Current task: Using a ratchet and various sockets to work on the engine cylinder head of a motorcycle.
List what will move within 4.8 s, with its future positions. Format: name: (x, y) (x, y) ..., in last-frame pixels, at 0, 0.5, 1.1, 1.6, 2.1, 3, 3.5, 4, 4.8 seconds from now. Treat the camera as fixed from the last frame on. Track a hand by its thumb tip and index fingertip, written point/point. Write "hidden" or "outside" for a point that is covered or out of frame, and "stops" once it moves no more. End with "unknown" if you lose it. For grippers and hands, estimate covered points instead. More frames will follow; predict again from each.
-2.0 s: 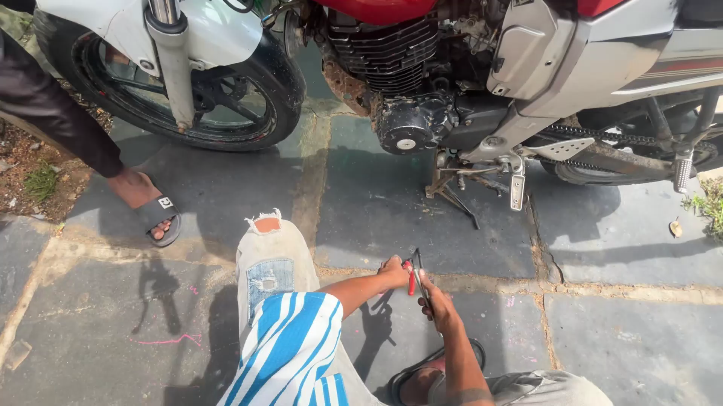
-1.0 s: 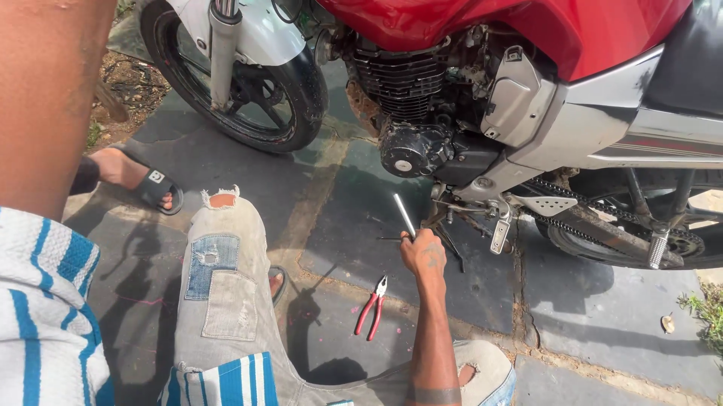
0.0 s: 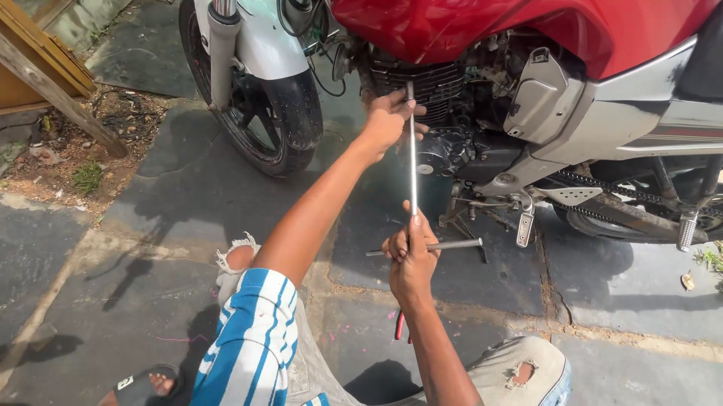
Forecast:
silver T-handle socket wrench: (413, 180) (415, 165) (427, 158) (423, 150) (432, 158) (451, 173) (462, 168) (436, 148) (432, 149)
left hand: (414, 102)/(409, 94) (423, 101)/(421, 87) (411, 251)/(439, 176) (404, 222)/(426, 199) (463, 209)/(456, 203) (305, 117)/(313, 125) (391, 308)/(373, 283) (404, 354)/(391, 343) (416, 165)/(425, 184)
right hand: (418, 216)/(403, 203) (413, 202)/(401, 190) (433, 192)/(423, 188) (516, 210)/(500, 202) (321, 197)/(319, 207) (450, 217)/(449, 195) (461, 209)/(459, 191) (428, 193)/(438, 173) (421, 182)/(435, 167)

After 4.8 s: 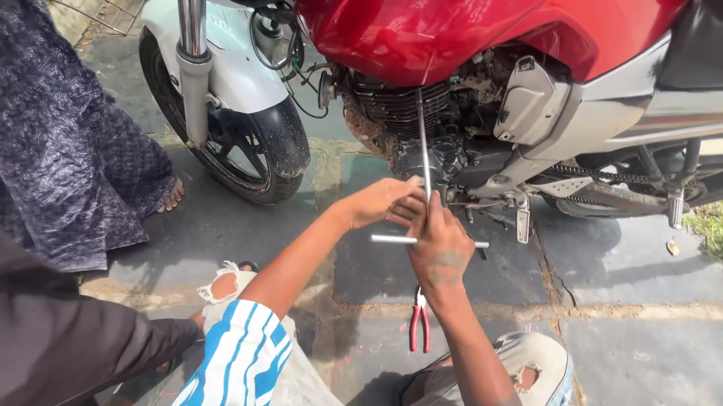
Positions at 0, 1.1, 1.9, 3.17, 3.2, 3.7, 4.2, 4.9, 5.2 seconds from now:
silver T-handle socket wrench: (426, 167) (415, 169) (411, 169) (425, 165) (426, 164) (420, 166) (416, 166) (418, 166) (419, 159)
left hand: (410, 183)/(420, 199) (422, 173)/(430, 184) (421, 168)/(426, 177) (423, 150)/(431, 161) (424, 149)/(431, 160) (420, 146)/(430, 157) (417, 145)/(428, 156) (420, 137)/(432, 141) (419, 131)/(435, 138)
right hand: (422, 205)/(434, 188) (418, 247)/(417, 239) (423, 240)/(441, 227) (423, 235)/(428, 223) (421, 234)/(419, 221) (419, 252)/(424, 245) (413, 254)/(432, 229) (432, 255)/(423, 258) (423, 252)/(439, 238)

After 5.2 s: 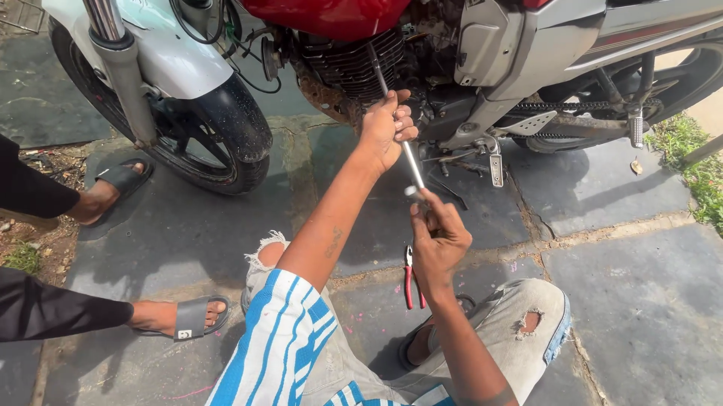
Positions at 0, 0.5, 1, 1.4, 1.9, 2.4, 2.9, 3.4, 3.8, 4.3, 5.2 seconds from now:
silver T-handle socket wrench: (396, 122) (396, 140) (393, 141) (398, 138) (393, 149) (408, 147) (430, 175) (438, 175) (398, 157) (397, 158) (407, 147)
small dark bolt: hidden hidden hidden hidden hidden hidden (400, 69) (396, 146) (394, 197) hidden hidden
left hand: (391, 94)/(408, 99) (385, 94)/(403, 98) (382, 95)/(399, 100) (386, 90)/(403, 93) (387, 81)/(379, 76) (384, 72)/(363, 63) (383, 50)/(374, 52) (358, 139)/(367, 142) (378, 98)/(371, 83) (408, 112)/(389, 113) (421, 199)/(406, 208)
right hand: (417, 213)/(429, 197) (422, 216)/(422, 219) (421, 210)/(418, 203) (411, 242)/(400, 232) (400, 242)/(399, 234) (410, 199)/(422, 187) (420, 226)/(419, 226) (490, 211)/(430, 197) (419, 191)/(396, 187) (401, 190)/(387, 189) (417, 208)/(421, 176)

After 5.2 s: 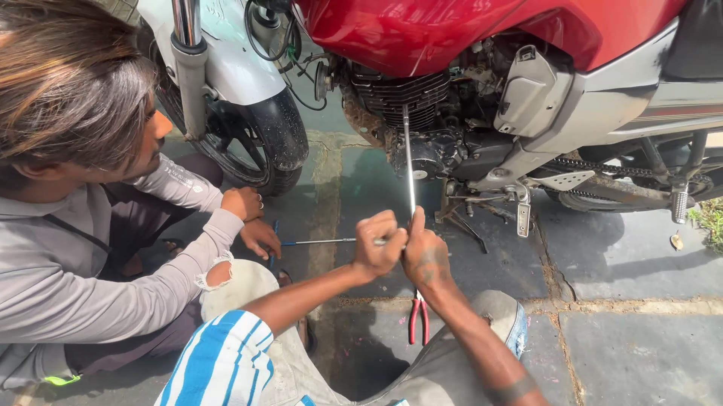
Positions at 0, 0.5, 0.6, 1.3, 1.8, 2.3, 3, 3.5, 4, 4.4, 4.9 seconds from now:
silver T-handle socket wrench: (410, 175) (395, 188) (396, 181) (388, 193) (389, 196) (387, 202) (388, 199) (388, 199) (407, 197) (383, 186) (384, 185)
left hand: (412, 231)/(396, 237) (405, 190)/(414, 214) (408, 188)/(410, 207) (390, 156)/(397, 171) (388, 146)/(396, 161) (391, 143)/(398, 154) (391, 134)/(396, 134) (388, 127)/(394, 124) (270, 217)/(272, 209) (362, 182)/(388, 203) (378, 171)/(393, 193)
right hand: (412, 237)/(421, 206) (399, 236)/(399, 211) (395, 254)/(409, 237) (389, 281)/(376, 280) (409, 287)/(384, 283) (332, 321)/(339, 307) (430, 159)/(442, 130) (407, 270)/(374, 275) (424, 260)/(426, 257) (406, 251)/(409, 245) (432, 139)/(436, 96)

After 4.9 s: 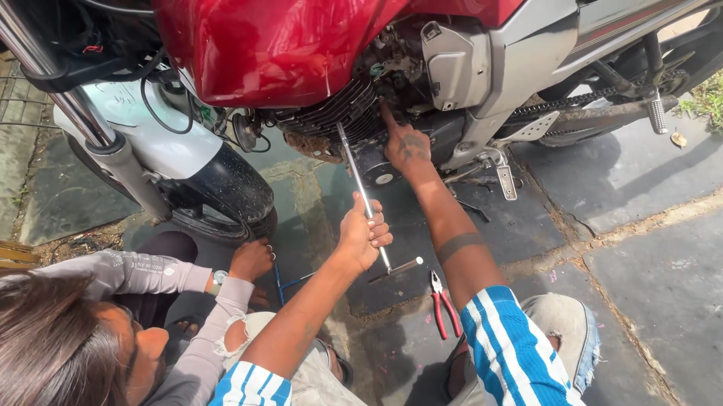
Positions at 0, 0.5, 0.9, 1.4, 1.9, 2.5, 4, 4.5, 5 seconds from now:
silver T-handle socket wrench: (365, 201) (373, 199) (365, 198) (360, 216) (355, 224) (350, 228) hidden (453, 271) (411, 273)
left hand: (354, 189)/(376, 206) (361, 186)/(382, 205) (355, 180)/(378, 198) (340, 171)/(363, 184) (326, 155)/(316, 147) (324, 144)/(323, 149) (356, 146)/(354, 143) (313, 205)/(315, 200) (250, 279)/(248, 270)
right hand: (397, 137)/(385, 95) (394, 152)/(388, 139) (407, 279)/(389, 289) (371, 334)/(371, 324) (430, 300)/(414, 294) (358, 300)/(375, 278) unknown

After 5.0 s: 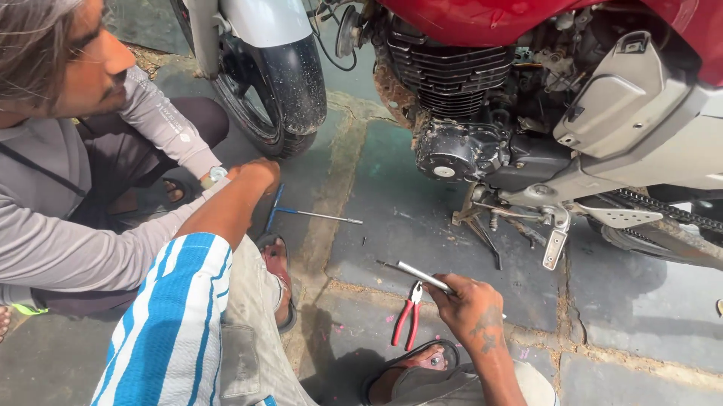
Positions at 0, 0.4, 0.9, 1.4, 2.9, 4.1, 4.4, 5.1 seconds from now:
silver T-handle socket wrench: (429, 280) (456, 269) (484, 281) (411, 181) (409, 158) (405, 180) (403, 175) (403, 173)
left hand: (264, 190)/(266, 181) (336, 256)/(343, 244) (386, 224)/(381, 230) (411, 86)/(411, 62) (419, 179)/(421, 204) (420, 112)/(428, 117) (416, 103)/(427, 109) (418, 107)/(414, 123)
right hand: (427, 288)/(433, 279) (445, 277)/(460, 273) (486, 269)/(496, 266) (409, 244)/(387, 229) (394, 293)/(439, 311) (383, 301)/(374, 293) (399, 301)/(376, 283) (353, 344)/(348, 339)

